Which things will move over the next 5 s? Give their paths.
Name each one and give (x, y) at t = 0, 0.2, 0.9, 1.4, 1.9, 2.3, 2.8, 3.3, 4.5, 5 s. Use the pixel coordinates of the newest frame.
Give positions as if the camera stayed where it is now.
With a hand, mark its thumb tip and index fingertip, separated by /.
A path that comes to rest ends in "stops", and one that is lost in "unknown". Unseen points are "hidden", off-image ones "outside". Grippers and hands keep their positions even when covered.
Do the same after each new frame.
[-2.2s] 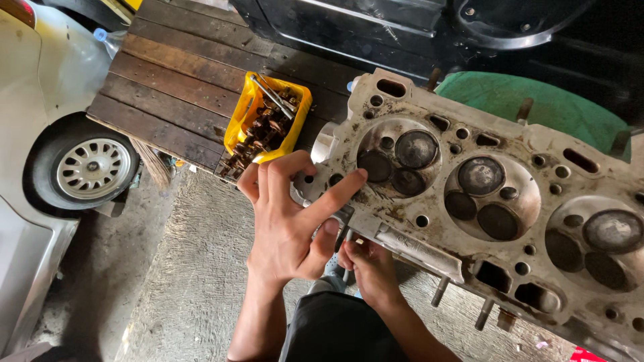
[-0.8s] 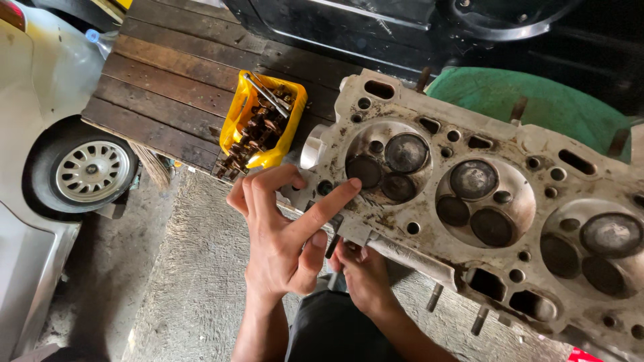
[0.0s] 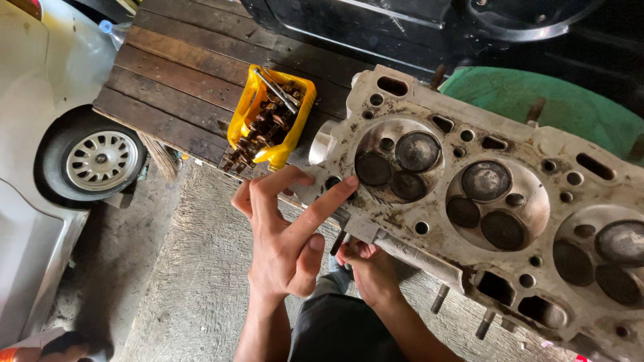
thin grey valve-lapping tube: (346, 244) (345, 244) (339, 241) hidden hidden hidden hidden hidden (368, 217) (369, 214)
left hand: (318, 234)/(343, 176) (310, 242)/(334, 184) (323, 211)/(324, 193) (361, 207)/(366, 192) (357, 198)/(373, 184) (367, 206)/(373, 193) (353, 205)/(364, 189) (354, 201)/(368, 188) (363, 188)/(388, 198) (356, 188)/(377, 180)
right hand: (341, 247)/(348, 238) (339, 245)/(346, 237) (367, 239)/(342, 218) (377, 215)/(356, 202) (380, 198)/(365, 193) (377, 216)/(361, 203) (377, 205)/(356, 193) (384, 194)/(361, 186) (371, 234)/(369, 211) (382, 223)/(372, 205)

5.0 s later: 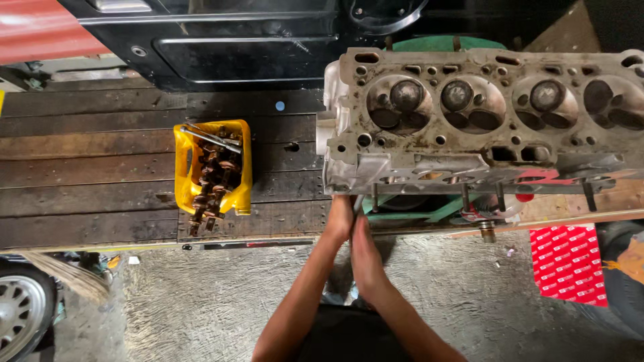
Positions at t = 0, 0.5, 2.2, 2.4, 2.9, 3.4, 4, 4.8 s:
left hand: (342, 186)/(350, 178) (362, 194)/(359, 202) (344, 203)/(355, 199) (345, 188)/(358, 190) (349, 193)/(366, 192) (349, 202)/(360, 190) (344, 208)/(359, 199) (344, 178)/(360, 172)
right hand: (372, 207)/(354, 201) (370, 219)/(356, 212) (367, 196)/(350, 192) (368, 214)/(349, 209) (370, 200)/(355, 199) (364, 196)/(350, 204) (373, 185)/(357, 183) (369, 209)/(345, 210)

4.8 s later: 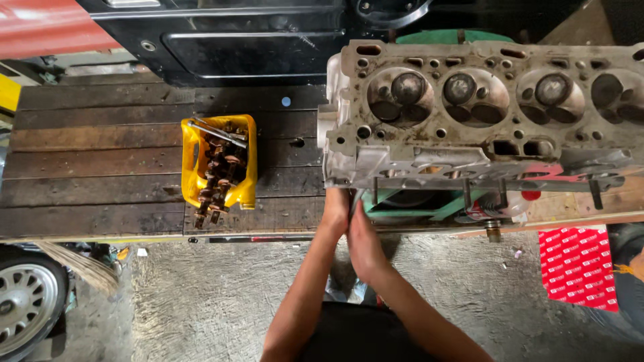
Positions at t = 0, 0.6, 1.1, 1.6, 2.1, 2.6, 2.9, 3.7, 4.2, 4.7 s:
left hand: (345, 175)/(361, 168) (350, 195)/(365, 194) (353, 203)/(354, 189) (337, 205)/(361, 189) (324, 188)/(341, 178) (331, 185)/(325, 168) (339, 197)/(350, 193) (334, 191)/(321, 170) (340, 196)/(344, 185) (333, 194)/(348, 187)
right hand: (370, 206)/(346, 207) (369, 191)/(354, 187) (371, 189)/(347, 194) (365, 194)/(340, 194) (366, 207)/(340, 211) (363, 210)/(339, 208) (362, 204)/(343, 195) (365, 209)/(345, 201) (359, 206)/(346, 211) (364, 211)/(344, 204)

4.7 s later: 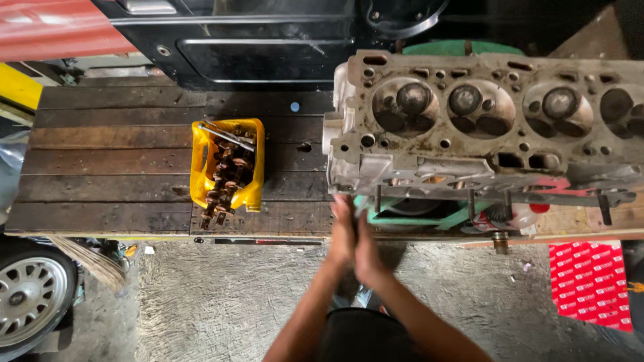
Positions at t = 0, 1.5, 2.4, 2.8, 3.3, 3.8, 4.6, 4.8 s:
left hand: (337, 199)/(353, 193) (356, 216)/(354, 197) (359, 211)/(354, 197) (350, 189)/(363, 192) (350, 188)/(357, 186) (353, 201)/(359, 197) (342, 183)/(358, 180) (351, 212)/(360, 201)
right hand: (367, 217)/(348, 210) (372, 205)/(352, 207) (376, 202)/(356, 206) (374, 223)/(354, 214) (378, 212)/(354, 213) (376, 204)/(356, 197) (373, 223)/(356, 215) (376, 199)/(357, 194)

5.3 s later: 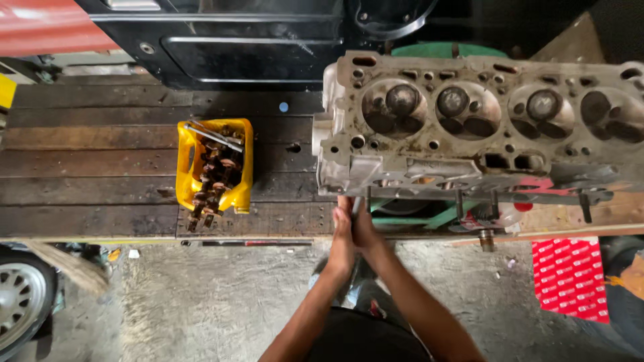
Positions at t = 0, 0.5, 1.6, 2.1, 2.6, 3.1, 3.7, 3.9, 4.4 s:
thin grey valve-lapping tube: (355, 208) (357, 207) (355, 213) (361, 208) (366, 220) (356, 254) (358, 225) (359, 222) (362, 215)
left hand: (339, 209)/(347, 198) (342, 216)/(345, 196) (345, 231)/(338, 204) (323, 218)/(327, 197) (359, 216)/(353, 171) (366, 199)/(359, 150) (364, 197)/(356, 150) (364, 198)/(357, 151) (346, 208)/(351, 149)
right hand: (360, 189)/(341, 185) (351, 191)/(343, 182) (350, 205)/(340, 201) (348, 201)/(354, 198) (354, 204)/(363, 195) (351, 203)/(343, 203) (345, 207)/(346, 203) (354, 204)/(350, 222) (352, 200)/(349, 208)

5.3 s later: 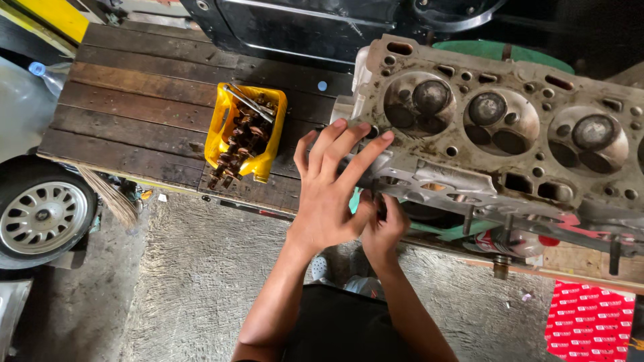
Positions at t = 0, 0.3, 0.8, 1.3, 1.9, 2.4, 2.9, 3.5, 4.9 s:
thin grey valve-lapping tube: (379, 206) (383, 206) (350, 241) (368, 198) (369, 205) (363, 209) (370, 201) (367, 205) hidden
left hand: (366, 200)/(384, 139) (363, 195)/(383, 136) (339, 197)/(372, 141) (324, 188)/(355, 149) (322, 184)/(353, 154) (292, 173)/(275, 114) (375, 181)/(385, 185) (362, 183)/(374, 188) (365, 193)/(376, 192)
right hand: (364, 194)/(373, 193) (376, 198)/(382, 191) (363, 196)/(356, 190) (363, 207)/(368, 200) (364, 206)/(371, 207) (376, 211)/(356, 202) (360, 213)/(374, 191) (378, 207)/(354, 196) (385, 183)/(377, 175)

